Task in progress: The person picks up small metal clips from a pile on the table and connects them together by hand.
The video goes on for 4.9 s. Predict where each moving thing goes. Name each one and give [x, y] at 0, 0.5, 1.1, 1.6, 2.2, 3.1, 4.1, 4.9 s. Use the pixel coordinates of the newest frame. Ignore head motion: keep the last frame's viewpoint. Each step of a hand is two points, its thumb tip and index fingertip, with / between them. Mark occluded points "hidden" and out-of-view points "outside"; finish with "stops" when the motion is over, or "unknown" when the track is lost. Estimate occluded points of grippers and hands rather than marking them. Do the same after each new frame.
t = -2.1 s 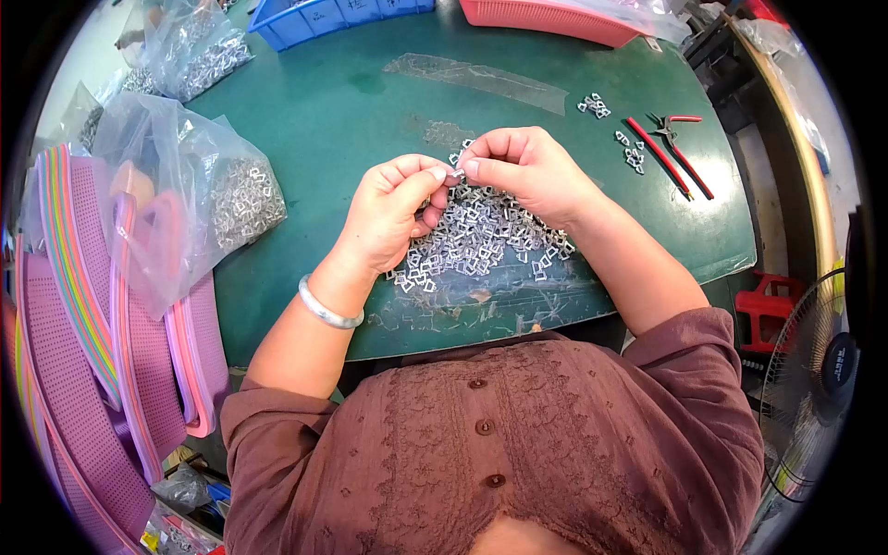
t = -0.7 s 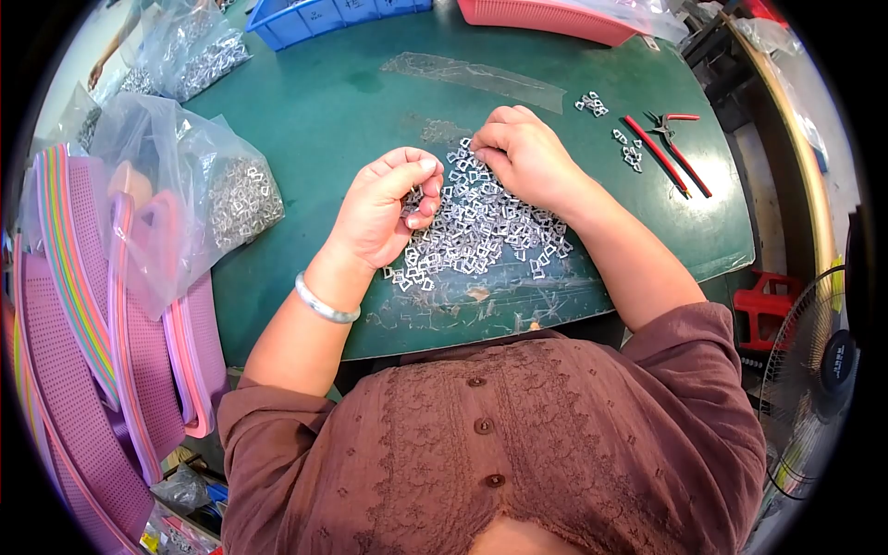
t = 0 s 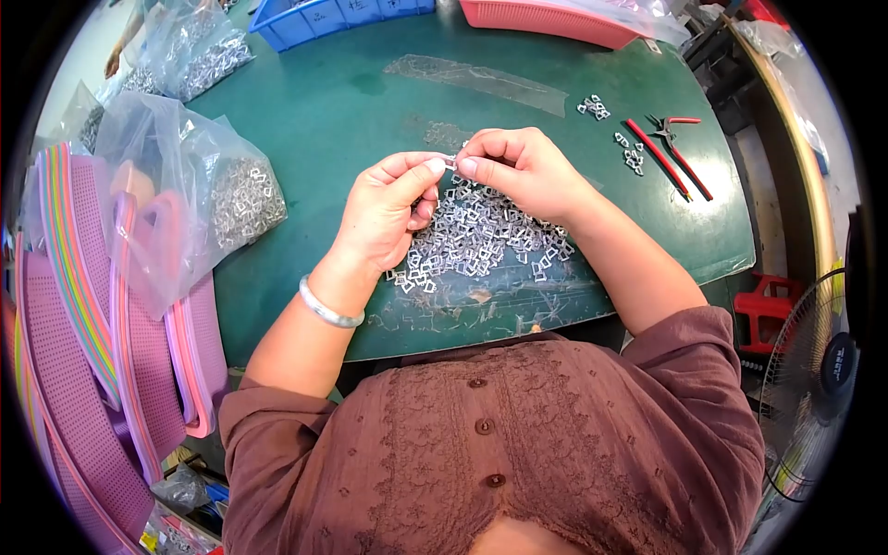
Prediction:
right hand: [464, 167]/[458, 169] [467, 161]/[461, 170] [471, 164]/[461, 166] [475, 146]/[466, 141] [491, 160]/[484, 155] [482, 176]/[483, 167] [465, 168]/[462, 175] [468, 169]/[463, 171]

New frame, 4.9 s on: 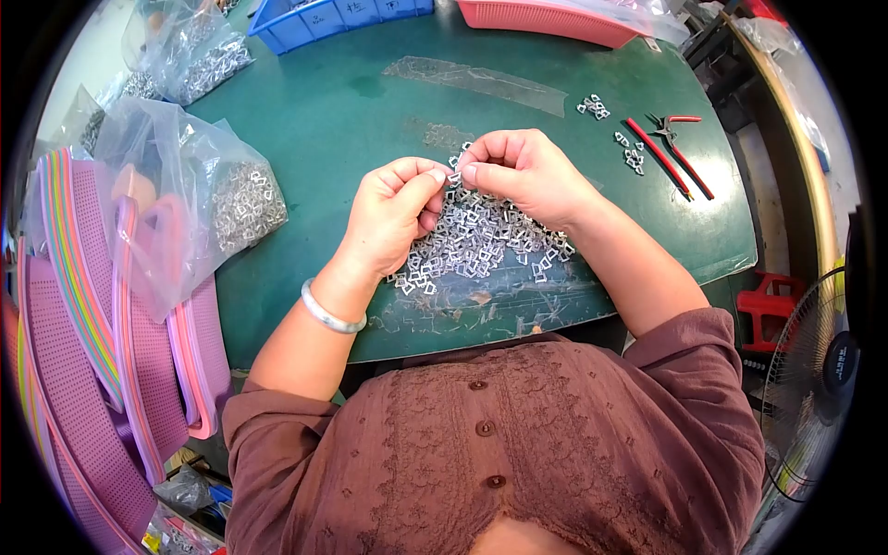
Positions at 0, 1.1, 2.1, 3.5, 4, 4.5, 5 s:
bunch of small metal clips: hidden [406, 192] hidden [417, 211] [403, 192] [404, 197] [410, 203]
small silver metal clip: hidden hidden [449, 176] [453, 179] [416, 169] hidden hidden
left hand: [439, 170]/[450, 176] [405, 162]/[414, 160] [447, 186]/[447, 191] [437, 174]/[448, 182] [402, 160]/[409, 168] [415, 166]/[427, 160] [425, 164]/[437, 173]

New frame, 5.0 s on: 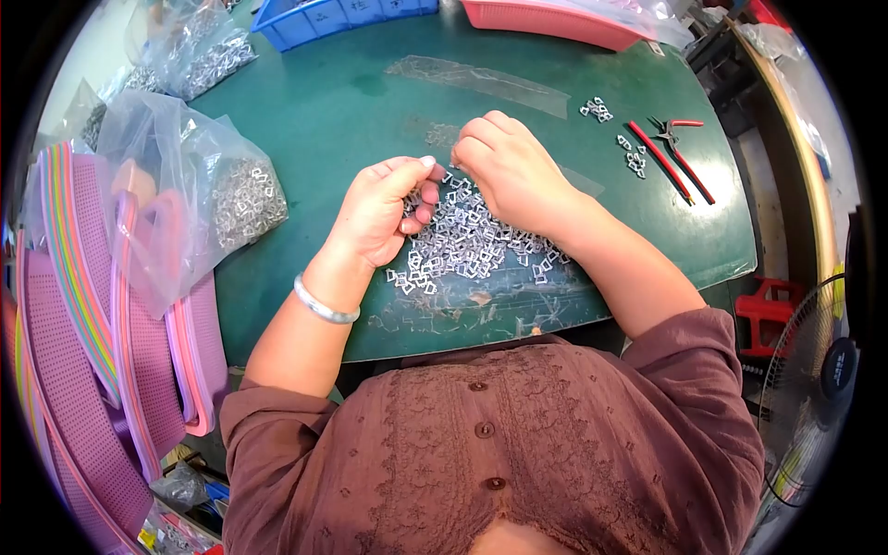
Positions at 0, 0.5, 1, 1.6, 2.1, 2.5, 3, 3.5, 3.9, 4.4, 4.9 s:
small silver metal clip: hidden [450, 164] [454, 170] [457, 173] [416, 170] hidden hidden hidden hidden hidden hidden
left hand: [428, 163]/[439, 173] [436, 167]/[440, 176] [443, 170]/[449, 183] [444, 171]/[444, 174] [401, 163]/[411, 160] [411, 147]/[430, 158] [447, 171]/[448, 173] [449, 172]/[453, 175] [450, 174]/[453, 176] [449, 173]/[453, 172] [442, 168]/[450, 177]

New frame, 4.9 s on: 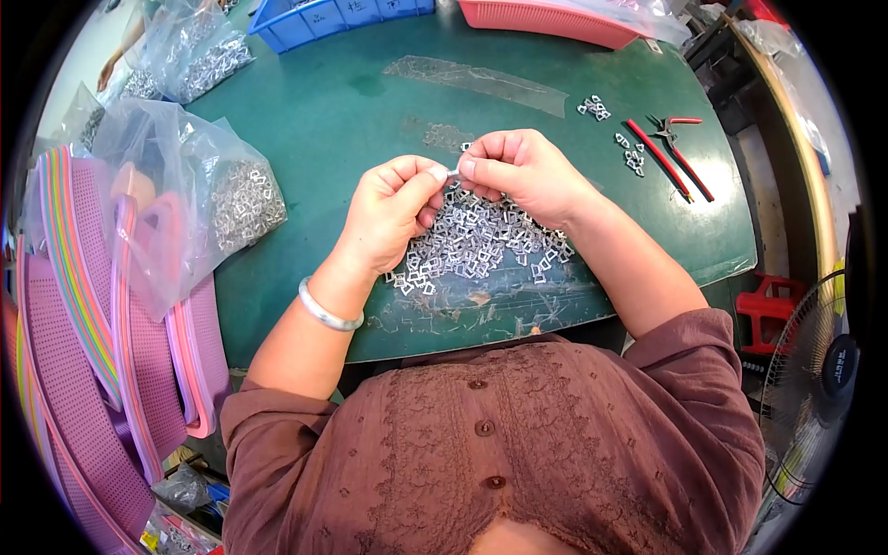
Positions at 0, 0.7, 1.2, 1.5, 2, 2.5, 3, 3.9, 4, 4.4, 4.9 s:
bunch of small metal clips: hidden hidden [422, 209] [404, 198] [404, 197] hidden hidden [417, 209] [417, 209] [409, 202] [399, 194]
small silver metal clip: hidden hidden hidden hidden hidden [448, 171] [455, 173] [450, 167] [449, 167] [453, 169] [420, 158]
left hand: [439, 169]/[447, 177] [446, 174]/[447, 175] [439, 169]/[453, 184] [415, 160]/[422, 165] [416, 158]/[425, 160] [442, 171]/[444, 172] [440, 173]/[451, 181] [436, 169]/[444, 181] [437, 169]/[443, 181] [438, 169]/[443, 173] [404, 161]/[410, 159]
right hand: [465, 167]/[461, 176] [465, 171]/[459, 172] [466, 168]/[455, 165] [466, 167]/[461, 162] [465, 179]/[464, 177] [455, 174]/[460, 171] [463, 166]/[461, 167] [463, 163]/[459, 170] [464, 165]/[458, 170] [465, 172]/[456, 167] [474, 165]/[461, 156]

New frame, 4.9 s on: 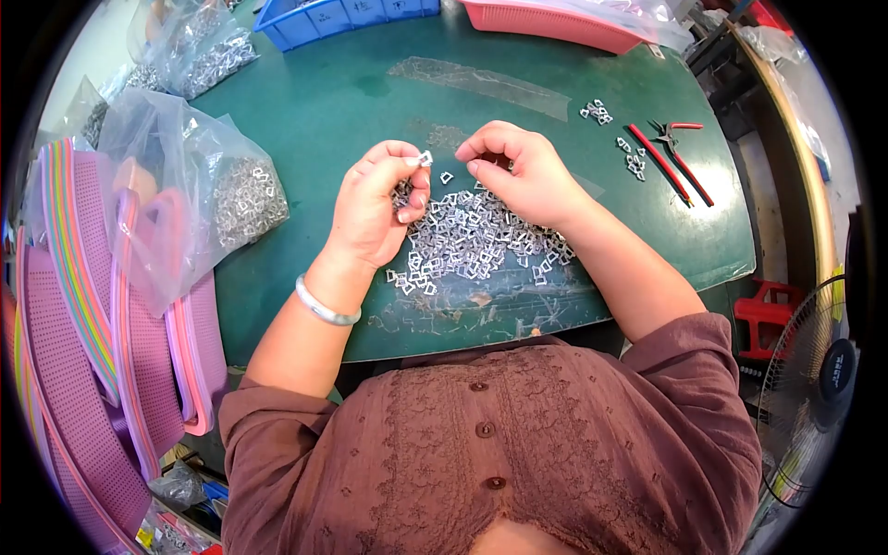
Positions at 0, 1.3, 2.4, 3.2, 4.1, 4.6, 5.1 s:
bunch of small metal clips: [402, 194] hidden hidden hidden [299, 239] hidden hidden
left hand: [408, 161]/[415, 159] [447, 177]/[450, 183] [436, 170]/[445, 180] [439, 164]/[443, 170] [309, 174]/[331, 176] [154, 128]/[165, 126] [427, 175]/[423, 170]
right hand: [477, 167]/[464, 157] [465, 171]/[472, 172] [470, 175]/[470, 170] [470, 176]/[465, 161] [464, 202]/[460, 202] [482, 182]/[466, 172] [480, 176]/[459, 145]

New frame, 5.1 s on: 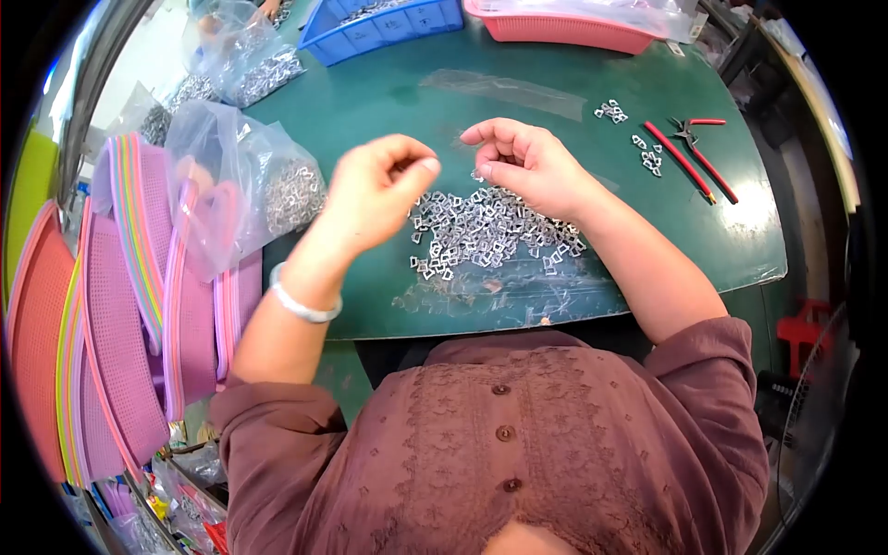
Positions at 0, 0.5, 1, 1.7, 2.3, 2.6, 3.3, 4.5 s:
left hand: [433, 169]/[432, 165] [472, 153]/[473, 161] [467, 163]/[468, 173] [452, 158]/[456, 162] [465, 172]/[473, 173] [462, 163]/[468, 169] [460, 164]/[465, 159] [439, 154]/[450, 150]
right hand: [482, 170]/[466, 144] [488, 153]/[479, 138] [481, 165]/[481, 170] [488, 203]/[486, 194] [483, 166]/[485, 169] [484, 160]/[483, 169] [484, 154]/[484, 163] [500, 184]/[497, 182]

